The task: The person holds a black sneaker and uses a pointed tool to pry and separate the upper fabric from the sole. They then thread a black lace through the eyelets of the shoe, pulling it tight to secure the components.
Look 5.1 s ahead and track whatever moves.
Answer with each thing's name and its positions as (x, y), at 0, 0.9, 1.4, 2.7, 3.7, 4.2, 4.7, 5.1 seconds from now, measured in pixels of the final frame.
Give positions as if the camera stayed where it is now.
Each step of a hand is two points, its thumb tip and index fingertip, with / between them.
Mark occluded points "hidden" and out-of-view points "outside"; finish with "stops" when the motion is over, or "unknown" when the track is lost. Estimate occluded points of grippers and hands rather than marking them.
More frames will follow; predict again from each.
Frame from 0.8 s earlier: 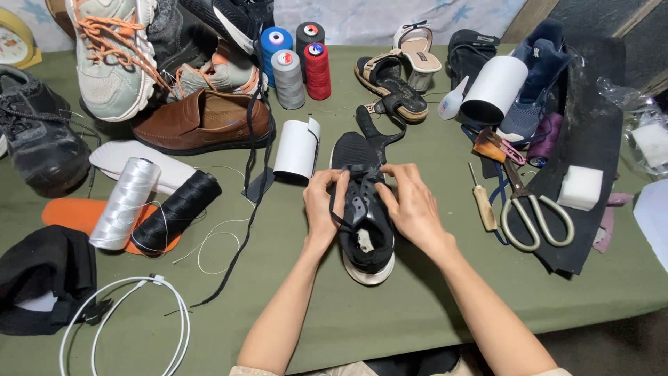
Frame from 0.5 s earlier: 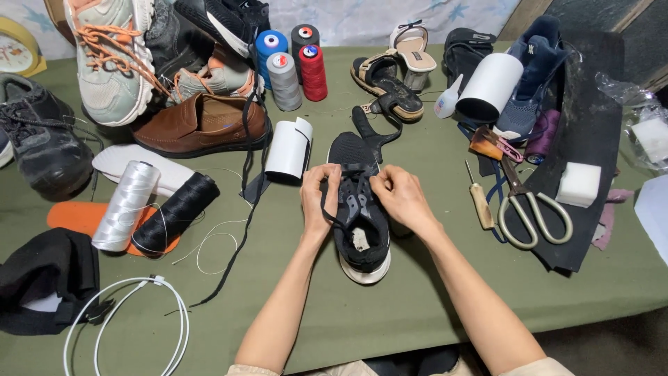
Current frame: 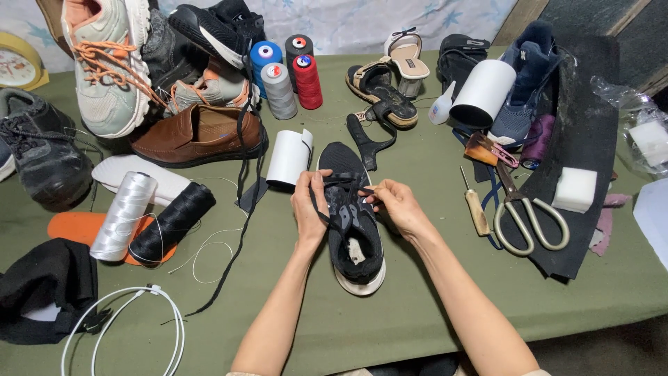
black sneaker with white sole: (351, 219) (359, 224) (369, 235) stops
black sneaker lace: (340, 192) (351, 197) (361, 209) (346, 205) (373, 202) (377, 197) (369, 195) (371, 202)
left hand: (316, 172)/(329, 175) (323, 176)/(341, 205) (344, 204)/(349, 225) (347, 184)/(350, 196) (345, 196)/(353, 186) (346, 196)/(352, 186) (348, 201)/(353, 191) (354, 207)/(363, 197)
right hand: (373, 192)/(371, 199) (389, 172)/(390, 180) (400, 176)/(402, 188) (359, 193)/(349, 183) (402, 200)/(407, 205) (408, 159)/(395, 167) (389, 178)/(383, 179) (391, 197)/(391, 199)

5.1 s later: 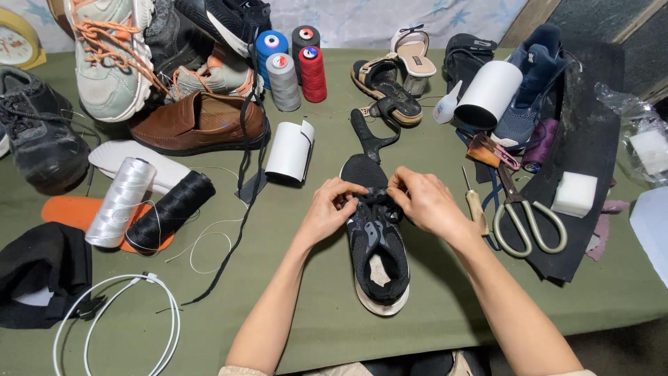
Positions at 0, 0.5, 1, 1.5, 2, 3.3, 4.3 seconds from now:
black sneaker with white sole: (374, 235) (374, 234) (373, 235) (373, 234) (373, 234) (378, 211) (375, 228)
black sneaker lace: (374, 198) (380, 195) (373, 196) (366, 201) (358, 190) (387, 190) (377, 228)
left hand: (355, 203)/(366, 193) (357, 209)/(364, 189) (355, 205)/(361, 191) (359, 211)/(362, 193) (317, 185)/(318, 196) (376, 192)/(372, 192) (356, 230)/(349, 231)
right hand: (394, 194)/(394, 196) (417, 157)/(395, 142) (388, 188)/(379, 188) (378, 205)/(370, 196) (378, 196)/(367, 172) (411, 192)/(407, 191) (412, 222)/(411, 218)

